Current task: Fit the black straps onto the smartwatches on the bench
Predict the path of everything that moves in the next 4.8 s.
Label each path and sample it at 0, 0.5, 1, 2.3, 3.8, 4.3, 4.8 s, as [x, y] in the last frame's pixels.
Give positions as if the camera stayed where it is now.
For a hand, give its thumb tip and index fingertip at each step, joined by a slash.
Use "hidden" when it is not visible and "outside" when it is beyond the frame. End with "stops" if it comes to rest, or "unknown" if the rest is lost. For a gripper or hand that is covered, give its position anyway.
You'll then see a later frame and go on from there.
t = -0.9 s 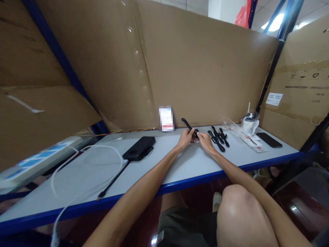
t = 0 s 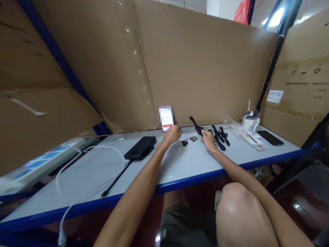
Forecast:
left hand: [182, 131]/[181, 133] [181, 139]/[183, 138] [186, 141]/[186, 139] [181, 139]/[182, 139] [194, 133]/[196, 133] [195, 132]/[197, 132] [196, 132]/[198, 131]

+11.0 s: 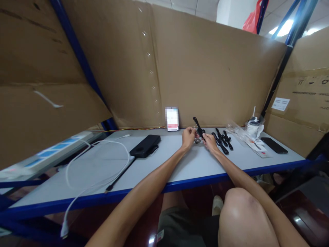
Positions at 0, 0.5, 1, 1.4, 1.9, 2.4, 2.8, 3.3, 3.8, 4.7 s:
left hand: [197, 127]/[195, 132] [196, 128]/[196, 132] [196, 128]/[196, 132] [202, 134]/[199, 135] [200, 137]/[200, 136] [198, 136]/[199, 136] [200, 136]/[201, 135] stops

